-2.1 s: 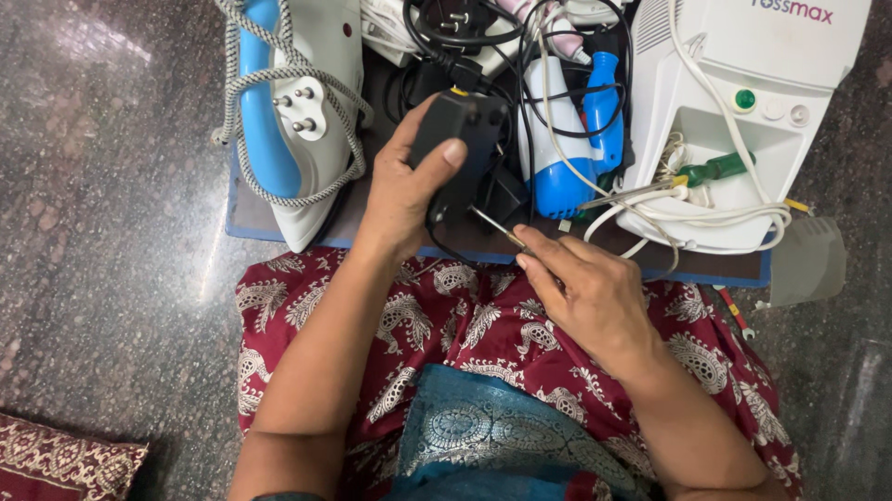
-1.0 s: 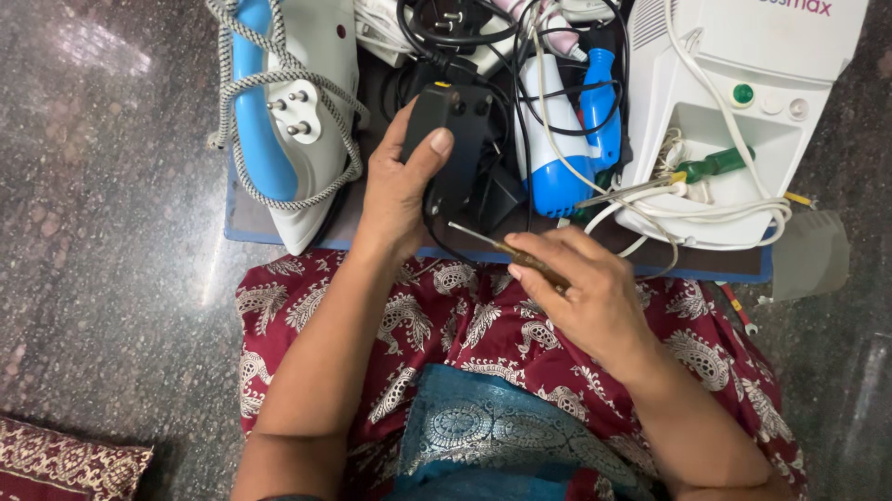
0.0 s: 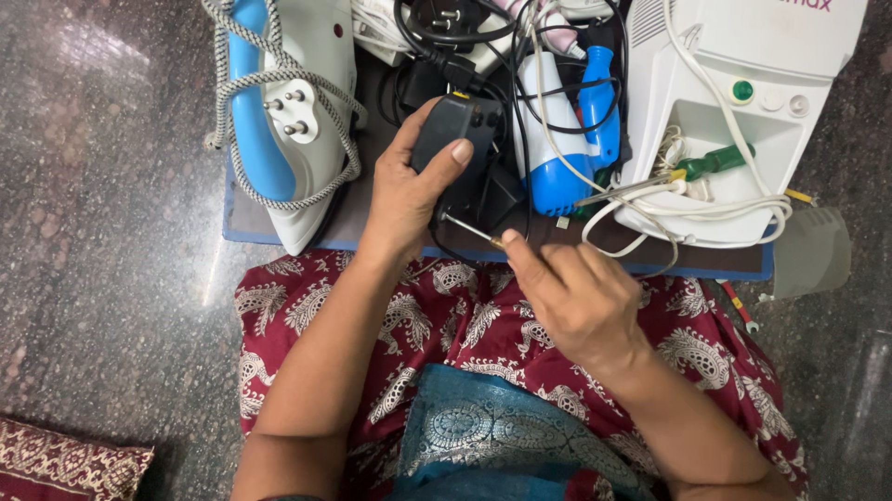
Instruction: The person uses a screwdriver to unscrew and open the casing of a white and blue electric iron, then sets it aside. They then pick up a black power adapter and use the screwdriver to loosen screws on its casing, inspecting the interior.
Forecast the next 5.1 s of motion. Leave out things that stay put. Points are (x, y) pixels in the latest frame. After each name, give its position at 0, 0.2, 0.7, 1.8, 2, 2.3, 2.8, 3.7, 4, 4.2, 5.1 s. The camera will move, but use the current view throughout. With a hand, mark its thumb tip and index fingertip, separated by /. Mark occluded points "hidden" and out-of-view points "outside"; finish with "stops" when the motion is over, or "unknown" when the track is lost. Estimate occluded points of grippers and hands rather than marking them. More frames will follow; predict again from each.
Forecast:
black power adapter with cord: (457, 153) (459, 156) (461, 155) (471, 176) (473, 178) (471, 171) (472, 170) (471, 176) (472, 176) (476, 175) (436, 145)
amber-handled screwdriver: (499, 244) (499, 249) (503, 250) (568, 192) (567, 202) (559, 205) (562, 205) (561, 205) (560, 205) (560, 216) (511, 245)
left hand: (465, 149)/(452, 104) (474, 154)/(460, 107) (476, 155)/(463, 110) (473, 170)/(477, 129) (486, 190)/(482, 135) (487, 191)/(481, 128) (479, 178)/(476, 125) (488, 188)/(488, 139) (489, 189)/(489, 137) (495, 201)/(491, 135) (404, 122)/(428, 108)
right hand: (520, 263)/(508, 236) (514, 270)/(513, 242) (508, 263)/(509, 241) (572, 217)/(577, 179) (570, 225)/(576, 191) (557, 223)/(562, 206) (571, 210)/(557, 193) (565, 225)/(572, 188) (565, 230)/(570, 190) (571, 228)/(560, 208) (521, 266)/(521, 235)

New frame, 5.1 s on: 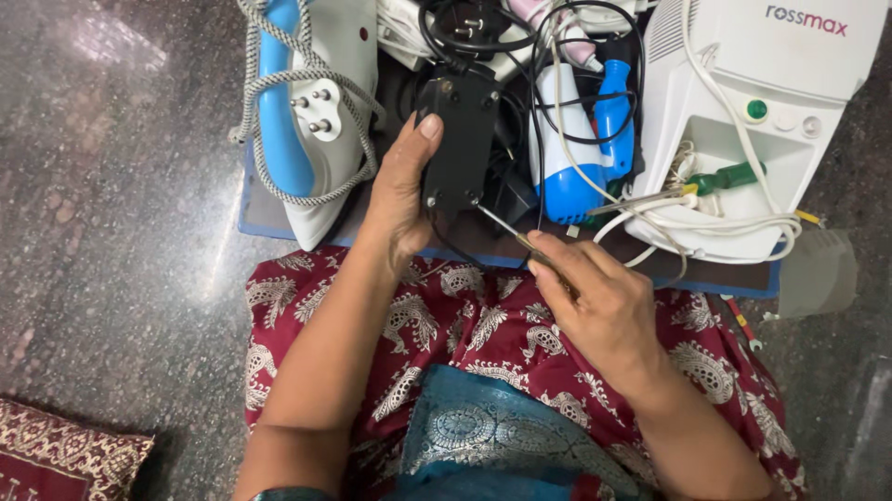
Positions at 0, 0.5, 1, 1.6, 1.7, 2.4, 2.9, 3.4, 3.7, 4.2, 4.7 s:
black power adapter with cord: (459, 142) (467, 143) (470, 148) (455, 138) (468, 144) (474, 148) (470, 150) (419, 154) (439, 202) (434, 224) (521, 157)
amber-handled screwdriver: (528, 244) (524, 237) (511, 245) (513, 256) (509, 255) (506, 262) (592, 230) (710, 166) (695, 170) stops
left hand: (430, 117)/(453, 105) (451, 130)/(466, 105) (485, 157)/(473, 103) (447, 119)/(452, 92) (459, 127)/(461, 97) (495, 162)/(476, 107) (469, 151)/(454, 99) (380, 165)/(433, 138) (360, 230)/(446, 172) (454, 320)/(376, 134) (522, 231)/(472, 110)
right hand: (537, 264)/(539, 234) (537, 264)/(531, 236) (518, 264)/(520, 234) (516, 272)/(518, 237) (512, 271)/(515, 235) (511, 266)/(496, 255) (589, 224)/(567, 208) (679, 166)/(691, 125) (522, 255)/(504, 214) (807, 194)/(818, 174) (853, 454)/(883, 427)

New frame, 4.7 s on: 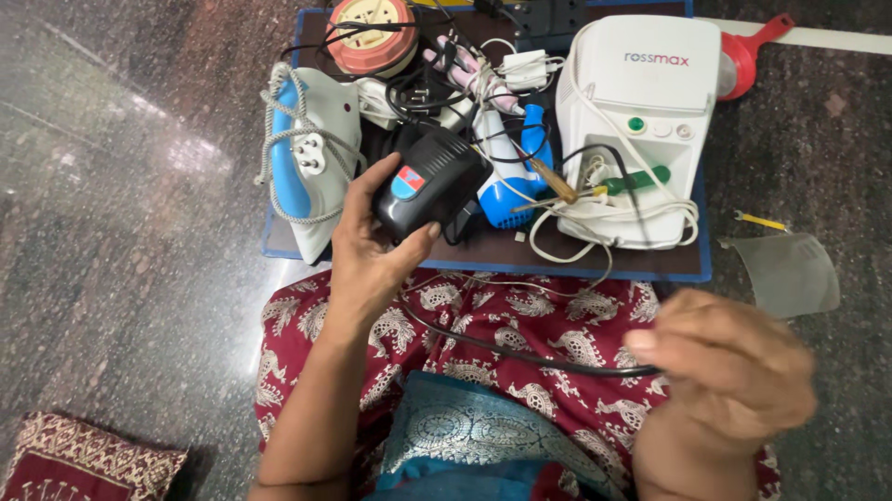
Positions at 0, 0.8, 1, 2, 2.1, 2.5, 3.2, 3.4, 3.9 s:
black power adapter with cord: (429, 185) (487, 161) (480, 166) (472, 217) (484, 219) (520, 275) (488, 198) (488, 201) (528, 229)
left hand: (436, 233)/(395, 160) (465, 211)/(448, 134) (462, 219)/(456, 142) (484, 266)/(432, 228) (498, 262)/(455, 237) (487, 322)/(513, 253) (443, 208)/(467, 176) (447, 204)/(472, 176) (505, 244)/(505, 208)
right hand: (655, 356)/(662, 328) (518, 258)/(521, 240) (526, 264)/(533, 242) (530, 252)/(522, 239) (527, 257)/(524, 239) (578, 296)/(575, 276) (530, 269)/(529, 241) (526, 275)/(519, 236) (568, 238)/(584, 222)

